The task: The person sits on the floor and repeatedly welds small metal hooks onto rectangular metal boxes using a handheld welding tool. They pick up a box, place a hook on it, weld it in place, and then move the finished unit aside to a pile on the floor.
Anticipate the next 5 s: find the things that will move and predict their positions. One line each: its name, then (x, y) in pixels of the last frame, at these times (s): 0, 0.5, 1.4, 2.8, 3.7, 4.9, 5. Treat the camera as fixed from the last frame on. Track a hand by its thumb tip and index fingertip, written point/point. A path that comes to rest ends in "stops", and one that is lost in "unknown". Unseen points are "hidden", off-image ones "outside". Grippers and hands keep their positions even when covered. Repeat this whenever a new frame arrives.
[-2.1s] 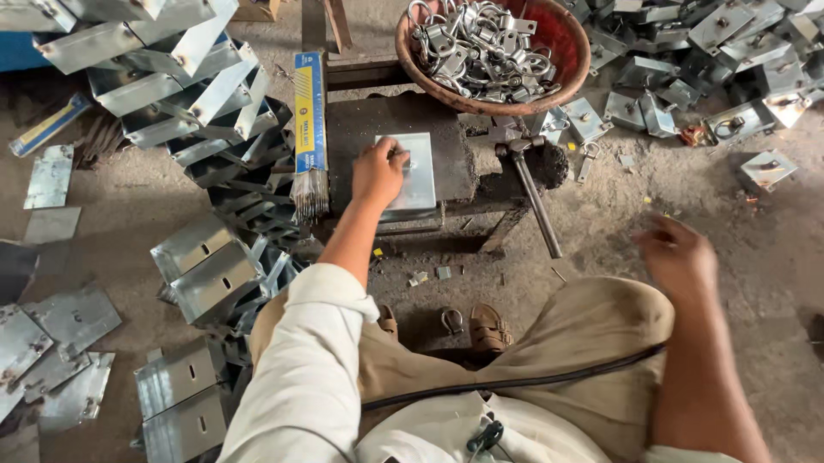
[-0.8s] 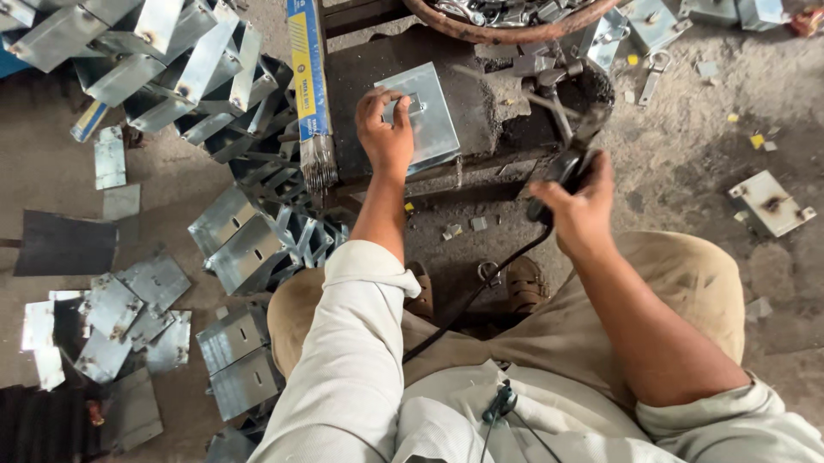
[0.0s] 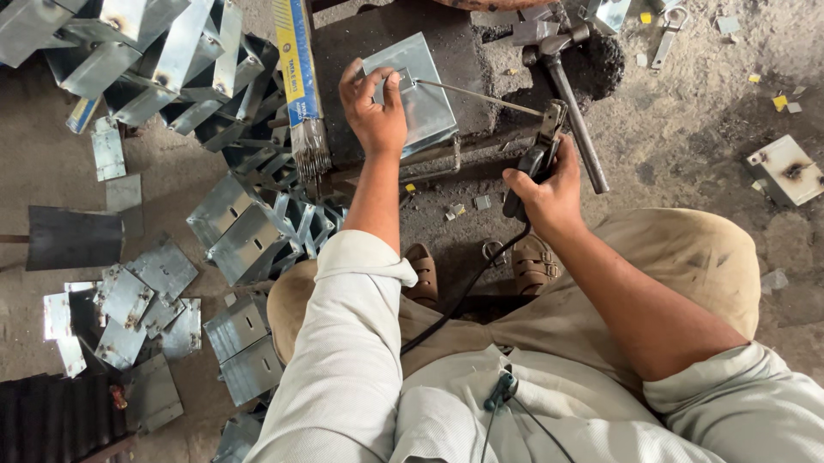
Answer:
metal box with ring hook fitted: (409, 94) (407, 93) (401, 87) (397, 80) (399, 84) (389, 87) (390, 85)
welding electrode holder with cable: (537, 157) (535, 158) (530, 153) (526, 146) (523, 145) (558, 134) (558, 134)
left hand: (396, 76)/(391, 74) (393, 76)/(388, 73) (384, 72)/(380, 70) (378, 68)/(375, 64) (381, 68)/(376, 69) (419, 118)/(357, 107) (442, 124)/(365, 109)
right hand: (510, 172)/(536, 145) (508, 174)/(532, 144) (503, 170)/(527, 142) (497, 164)/(523, 138) (496, 163)/(521, 133) (536, 136)/(558, 119) (534, 138)/(556, 122)

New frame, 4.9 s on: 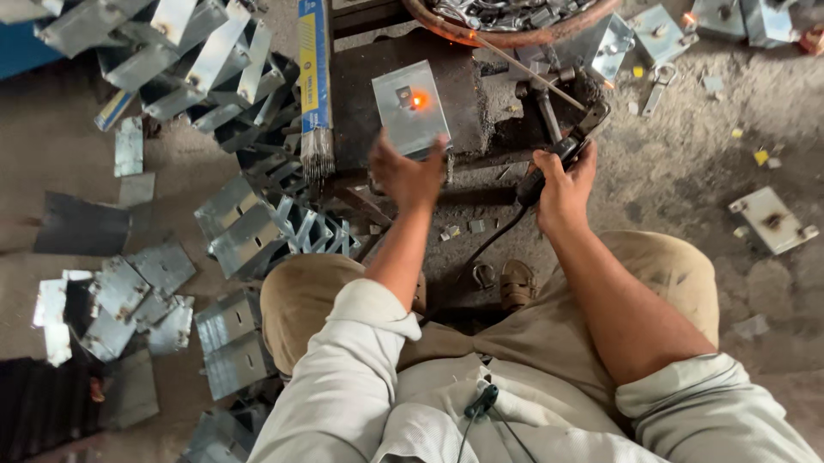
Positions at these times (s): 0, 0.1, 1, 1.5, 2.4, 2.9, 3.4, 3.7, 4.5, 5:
metal box with ring hook fitted: (411, 109) (412, 107) (411, 126) (420, 135) (418, 125) (419, 124) (417, 127) (417, 126) (392, 143) (392, 143)
welding electrode holder with cable: (564, 152) (564, 152) (593, 165) (552, 165) (541, 160) (539, 158) (538, 158) (537, 159) (426, 236) (380, 256)
left hand: (436, 137)/(381, 127) (458, 143)/(388, 128) (362, 178)/(427, 162) (382, 184)/(368, 110) (381, 180)/(365, 115) (381, 181)/(361, 123) (379, 183)/(361, 125) (378, 182)/(360, 126) (453, 266)/(453, 240) (474, 262)/(473, 238)
right hand: (543, 153)/(564, 138) (541, 155)/(562, 141) (575, 165)/(604, 145) (531, 177)/(559, 150) (522, 173)/(535, 147) (519, 173)/(532, 146) (514, 177)/(530, 149) (512, 179)/(528, 150) (423, 252)/(427, 207) (387, 274)/(372, 235)

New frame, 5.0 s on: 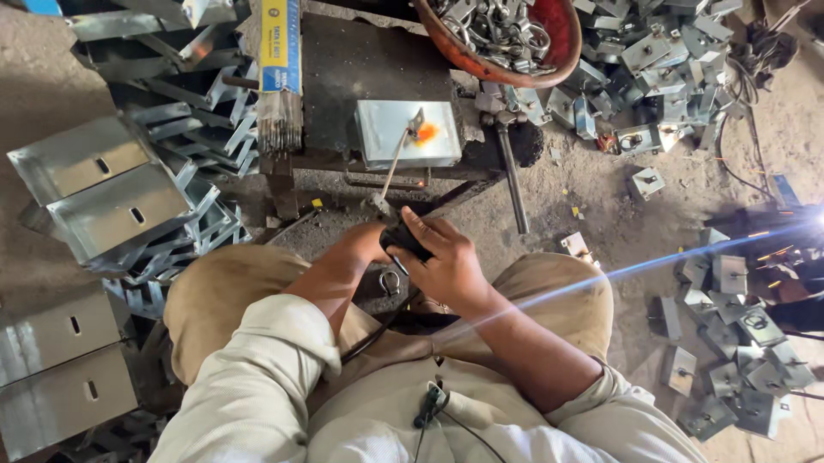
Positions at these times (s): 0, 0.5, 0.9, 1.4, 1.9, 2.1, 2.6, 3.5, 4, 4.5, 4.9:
metal box with ring hook fitted: (408, 132) (408, 132) (408, 132) (408, 132) (408, 132) (408, 132) (408, 132) (530, 173) (749, 323) hidden hidden
welding electrode holder with cable: (399, 231) (380, 220) (379, 218) (376, 217) (379, 212) (476, 174) (603, 304) (544, 298) (584, 309) hidden hidden
slotted metal box: (122, 215) (122, 215) (122, 215) (122, 215) (122, 215) (122, 215) (122, 215) (122, 215) (122, 215) (122, 215) (83, 230)
left hand: (406, 263)/(403, 241) (407, 265)/(407, 243) (407, 266)/(409, 244) (404, 266)/(409, 242) (402, 264)/(409, 238) (393, 263)/(401, 237) (372, 162)/(359, 76) (552, 185)/(597, 143) (507, 227)/(520, 201) (209, 228)/(182, 217) (137, 279)/(114, 275)
right hand: (395, 251)/(403, 208) (374, 240)/(380, 197) (372, 237)/(378, 195) (371, 237)/(378, 194) (377, 229)/(380, 189) (473, 181)/(482, 157) (625, 296)/(609, 293) (563, 300)/(554, 312) (604, 293)/(590, 306) (537, 205)/(536, 223) (469, 203)/(467, 211)

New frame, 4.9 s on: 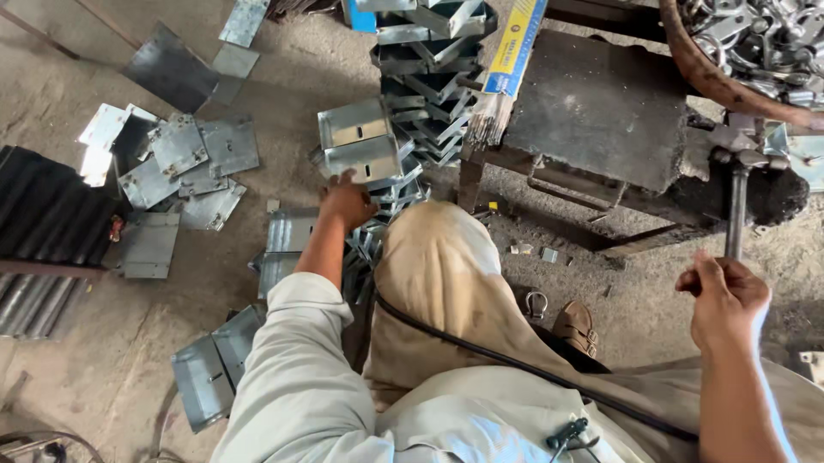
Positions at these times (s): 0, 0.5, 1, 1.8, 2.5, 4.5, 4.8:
slotted metal box: (363, 163) (425, 152) (665, 188) (704, 180) (673, 157) (608, 172) (613, 164)
metal ring hook: hidden hidden hidden hidden (731, 173) (614, 145) (612, 145)
hammer with metal handle: (738, 206) (738, 206) (738, 206) (738, 206) (738, 206) (653, 227) outside
left hand: (376, 208)/(366, 200) (410, 163)/(401, 140) (600, 177)/(610, 185) outside (744, 154)/(717, 164) (622, 118)/(621, 119) (615, 125)/(619, 113)
right hand: (702, 255)/(695, 264) (711, 244)/(707, 267) (703, 240)/(693, 245) (683, 227)/(703, 212) (698, 227)/(762, 207) (688, 284)/(671, 278) (801, 288)/(777, 277)

